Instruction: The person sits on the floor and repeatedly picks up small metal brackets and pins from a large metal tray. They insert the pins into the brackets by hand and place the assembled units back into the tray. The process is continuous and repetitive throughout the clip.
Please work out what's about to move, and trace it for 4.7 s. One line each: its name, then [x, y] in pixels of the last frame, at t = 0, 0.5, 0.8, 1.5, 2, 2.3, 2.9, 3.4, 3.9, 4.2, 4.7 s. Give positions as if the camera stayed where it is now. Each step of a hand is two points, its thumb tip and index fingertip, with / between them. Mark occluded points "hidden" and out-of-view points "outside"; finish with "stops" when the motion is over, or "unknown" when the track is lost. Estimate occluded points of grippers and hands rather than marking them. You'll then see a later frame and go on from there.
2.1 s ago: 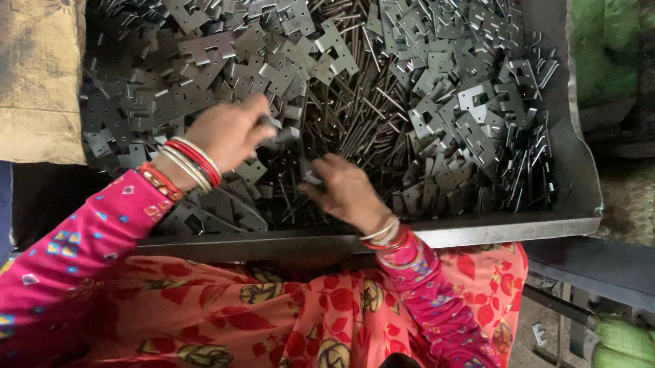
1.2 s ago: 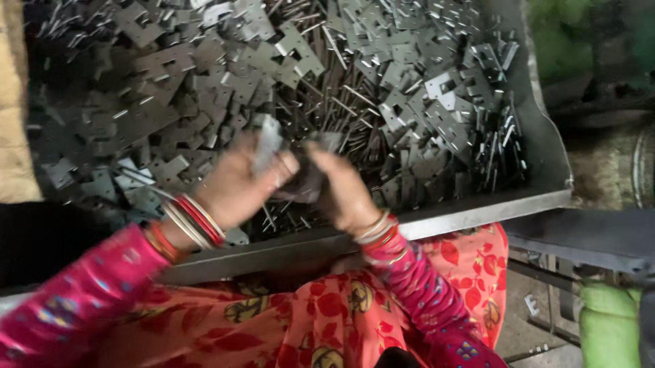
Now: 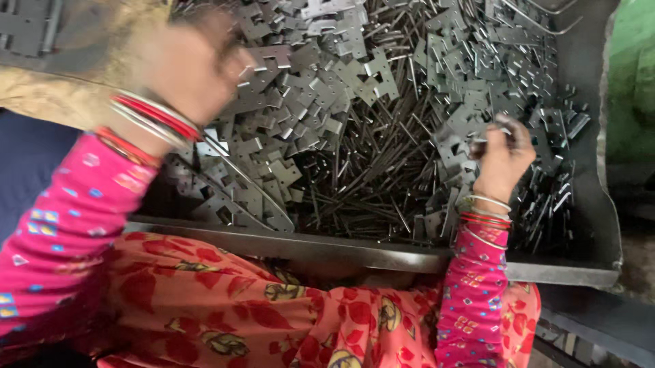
three-knuckle steel hinge leaf: [473, 135] [465, 147] [324, 191] [415, 167] [336, 125] [255, 91] [66, 11] hidden hidden hidden hidden
two-knuckle steel hinge leaf: hidden hidden [300, 132] [287, 105] [330, 124] [242, 91] [35, 14] hidden hidden hidden hidden
three-knuckle steel hinge leaf: hidden hidden hidden hidden hidden [451, 143] [483, 134] [315, 169] [402, 155] [332, 157] [239, 114]
two-knuckle steel hinge leaf: hidden hidden hidden hidden hidden hidden hidden [303, 99] [268, 79] [344, 157] [205, 101]
steel hinge pin: hidden hidden hidden hidden hidden hidden hidden hidden [388, 147] [326, 127] [214, 89]
left hand: [223, 76]/[203, 57] [291, 163]/[291, 153] [301, 176]/[296, 152] [289, 77]/[293, 75] [311, 147]/[320, 108] [65, 14]/outside [273, 119]/[268, 112] [287, 98]/[289, 87] [264, 62]/[272, 59] [335, 181]/[332, 143] outside
right hand: [491, 126]/[497, 116] [449, 145]/[448, 128] [332, 201]/[334, 190] [415, 149]/[400, 140] [371, 163]/[382, 138] [435, 151]/[456, 140] [495, 134]/[483, 128] [322, 179]/[325, 153] [399, 147]/[388, 135] [360, 155]/[339, 144] [454, 146]/[479, 152]

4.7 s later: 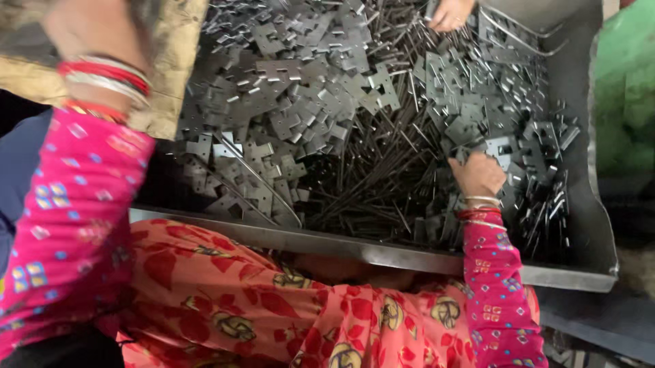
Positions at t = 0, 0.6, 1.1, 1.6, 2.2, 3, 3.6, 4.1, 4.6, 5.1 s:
three-knuckle steel hinge leaf: [246, 125] [73, 40] hidden hidden hidden hidden hidden hidden hidden hidden
two-knuckle steel hinge leaf: [216, 110] [35, 33] hidden hidden hidden hidden hidden hidden hidden hidden
steel hinge pin: [224, 101] [49, 39] hidden hidden hidden hidden hidden hidden hidden hidden
three-knuckle steel hinge leaf: [464, 151] [448, 154] [360, 172] [336, 182] [369, 162] hidden hidden hidden hidden hidden
two-knuckle steel hinge leaf: hidden hidden hidden [319, 105] [356, 164] hidden hidden hidden hidden hidden
three-knuckle steel hinge leaf: hidden hidden hidden hidden hidden [480, 168] [494, 161] [413, 120] [417, 158] [336, 102]
two-knuckle steel hinge leaf: hidden hidden hidden hidden hidden hidden hidden [308, 82] [331, 124] [325, 103]
left hand: [114, 13]/[111, 19] [253, 76]/[233, 73] [261, 97]/[251, 101] [321, 97]/[322, 81] [357, 186]/[358, 153] [206, 41]/[182, 18] [277, 110]/[271, 95] [291, 64]/[284, 42] [326, 135]/[331, 116] [305, 121]/[312, 98]
right hand: [448, 159]/[472, 164] [456, 146]/[458, 139] [345, 179]/[350, 168] [334, 194]/[337, 182] [372, 157]/[360, 154] [475, 181]/[486, 169] [522, 157]/[495, 152] [410, 127]/[418, 123] [414, 149]/[400, 141] [424, 157]/[442, 155]

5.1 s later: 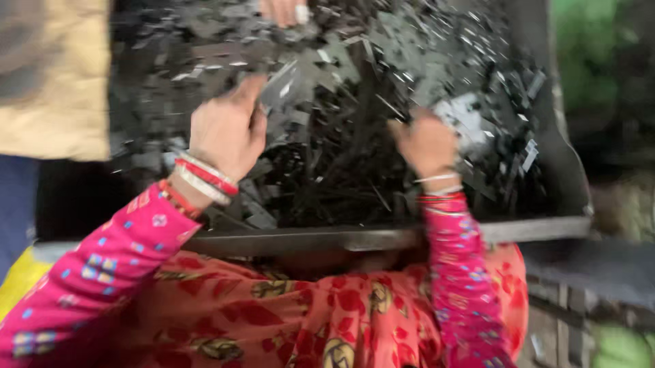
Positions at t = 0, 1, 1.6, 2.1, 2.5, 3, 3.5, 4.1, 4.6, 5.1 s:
three-knuckle steel hinge leaf: [280, 86] outside hidden hidden hidden hidden hidden hidden hidden hidden
three-knuckle steel hinge leaf: hidden [481, 125] [380, 103] [434, 89] [371, 130] [208, 36] hidden hidden hidden hidden
two-knuckle steel hinge leaf: hidden hidden [222, 83] [295, 84] [287, 106] [199, 37] hidden hidden hidden hidden
three-knuckle steel hinge leaf: hidden hidden hidden hidden hidden hidden [419, 123] [358, 113] [430, 112] [313, 134]
two-knuckle steel hinge leaf: hidden hidden hidden hidden hidden hidden hidden [275, 113] [250, 62] [303, 142]
left hand: [254, 112]/[256, 85] [253, 130]/[240, 113] [255, 117]/[243, 100] [263, 54]/[278, 82] [289, 114]/[284, 95] [190, 74]/[185, 53] unknown
right hand: [393, 128]/[411, 123] [513, 120]/[493, 115] [373, 117]/[390, 108] [417, 83]/[420, 86] [371, 117]/[354, 114] [391, 141]/[408, 128] [408, 133]/[421, 123] [351, 125]/[359, 120] [423, 96]/[418, 94] [311, 132]/[311, 128]

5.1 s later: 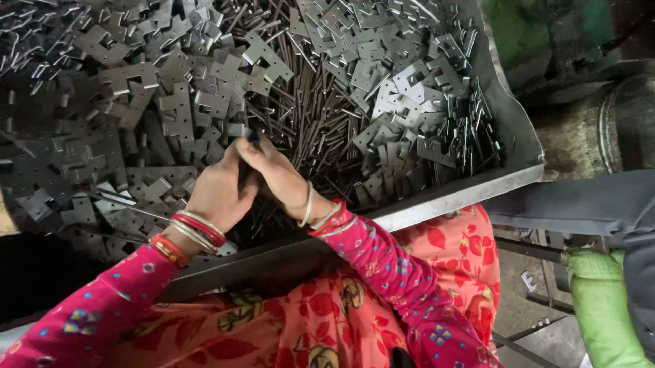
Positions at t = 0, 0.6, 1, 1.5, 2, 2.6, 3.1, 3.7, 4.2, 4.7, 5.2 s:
three-knuckle steel hinge leaf: hidden hidden hidden [359, 113] [419, 74] [317, 120] [298, 108] [258, 159] hidden hidden hidden
two-knuckle steel hinge leaf: hidden hidden hidden hidden hidden [255, 163] [199, 172] [247, 168] hidden hidden hidden
three-knuckle steel hinge leaf: hidden hidden hidden hidden [346, 140] [346, 140] [346, 140] [346, 140] [346, 148] [334, 140] [340, 126]
left hand: [247, 171]/[236, 140] [15, 75]/outside unknown
right hand: [246, 142]/[250, 136] [361, 147]/[363, 137] [363, 147]/[362, 137] [351, 123]/[363, 114] [415, 110]/[411, 82] [307, 139]/[302, 121] [302, 121]/[300, 107] [262, 153]/[250, 142] [339, 145]/[358, 136] [327, 135]/[336, 134] [320, 128]/[320, 129]

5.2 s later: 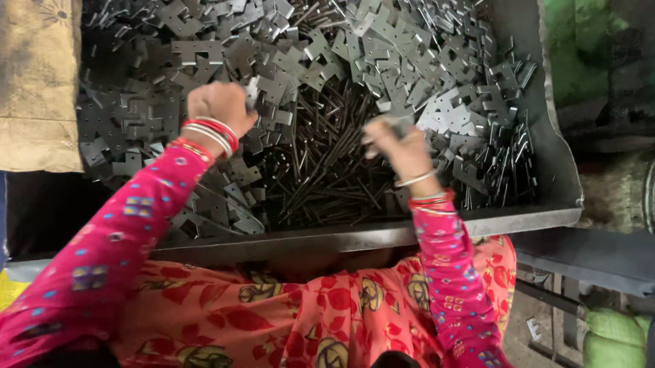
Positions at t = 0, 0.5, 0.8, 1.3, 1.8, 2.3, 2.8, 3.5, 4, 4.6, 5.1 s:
three-knuckle steel hinge leaf: [391, 128] [305, 185] [396, 118] [333, 150] [225, 56] hidden hidden hidden hidden hidden hidden
two-knuckle steel hinge leaf: [249, 94] [274, 113] [230, 43] [314, 163] [216, 56] hidden hidden hidden hidden hidden hidden
three-knuckle steel hinge leaf: hidden hidden hidden hidden hidden [418, 153] [447, 142] [299, 187] [327, 148] [318, 149] hidden
two-knuckle steel hinge leaf: hidden hidden hidden hidden hidden hidden hidden [272, 122] [258, 110] [306, 158] hidden
left hand: [252, 114]/[235, 107] [261, 107]/[260, 102] [199, 24]/[214, 14] [315, 176]/[315, 141] [201, 86]/[189, 56] [42, 64]/[20, 64] [242, 142]/[246, 122] [263, 109]/[267, 107] [248, 114]/[252, 90] [303, 179]/[302, 141] [22, 41]/outside
right hand: [371, 127]/[369, 128] [321, 193]/[313, 181] [372, 127]/[368, 129] [319, 143]/[309, 143] [415, 156]/[436, 151] [414, 149]/[428, 151] [491, 118]/[447, 123] [313, 196]/[310, 187] [328, 168]/[326, 154] [313, 158]/[302, 147] [397, 185]/[410, 170]

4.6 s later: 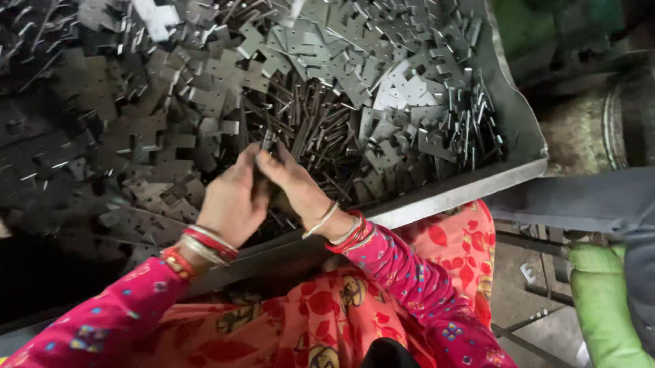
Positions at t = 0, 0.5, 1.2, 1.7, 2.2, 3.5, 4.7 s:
three-knuckle steel hinge leaf: hidden [376, 158] [351, 147] [344, 152] [262, 187] hidden hidden
left hand: [261, 181]/[252, 142] outside [190, 154]/[170, 143] [187, 165]/[188, 146] [210, 157]/[193, 124] [108, 130]/[107, 92] [185, 175]/[187, 164]
right hand: [264, 159]/[253, 149] [365, 167]/[376, 150] [389, 130]/[379, 135] [327, 140]/[324, 143] [275, 196]/[272, 182] [363, 194]/[365, 171] [363, 154]/[372, 150]

